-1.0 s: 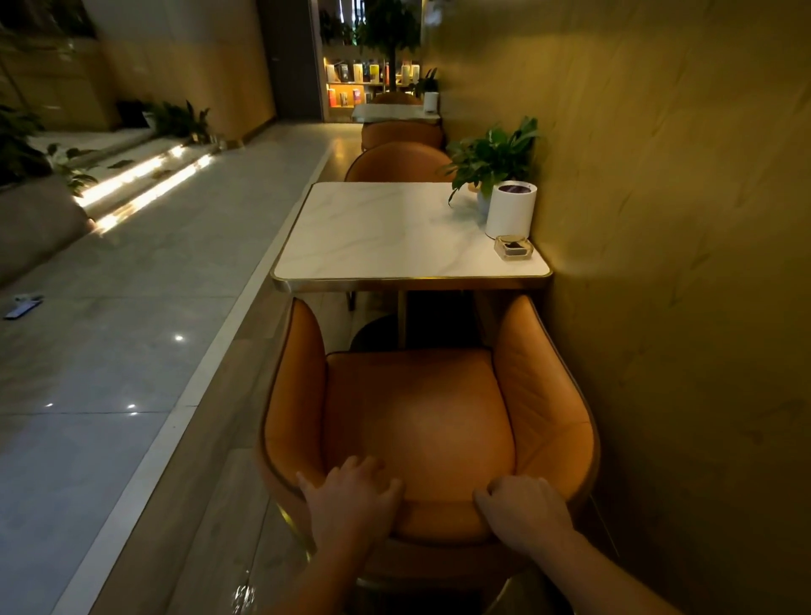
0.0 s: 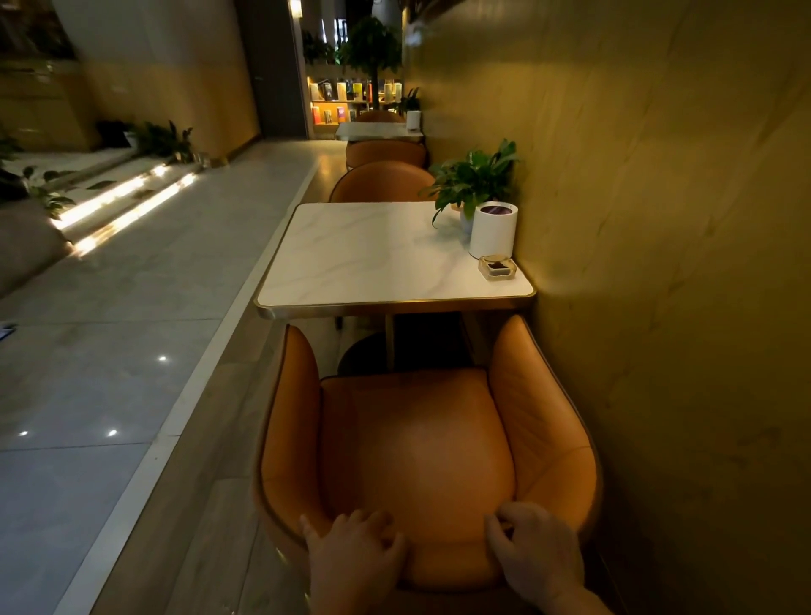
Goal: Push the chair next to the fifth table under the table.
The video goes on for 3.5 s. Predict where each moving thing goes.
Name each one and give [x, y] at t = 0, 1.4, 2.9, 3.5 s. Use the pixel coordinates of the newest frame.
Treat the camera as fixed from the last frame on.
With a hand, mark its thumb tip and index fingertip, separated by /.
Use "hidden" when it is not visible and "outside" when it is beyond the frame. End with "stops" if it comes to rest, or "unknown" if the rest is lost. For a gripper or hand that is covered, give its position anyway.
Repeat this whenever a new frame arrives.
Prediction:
orange leather armchair: [422, 469] [429, 464] [426, 458] [393, 461]
left hand: [401, 521]/[391, 513] [408, 517]/[400, 523] [402, 494]/[394, 496] [294, 497]/[292, 451]
right hand: [484, 509]/[501, 531] [487, 495]/[495, 512] [480, 480]/[485, 489] [415, 462]/[429, 444]

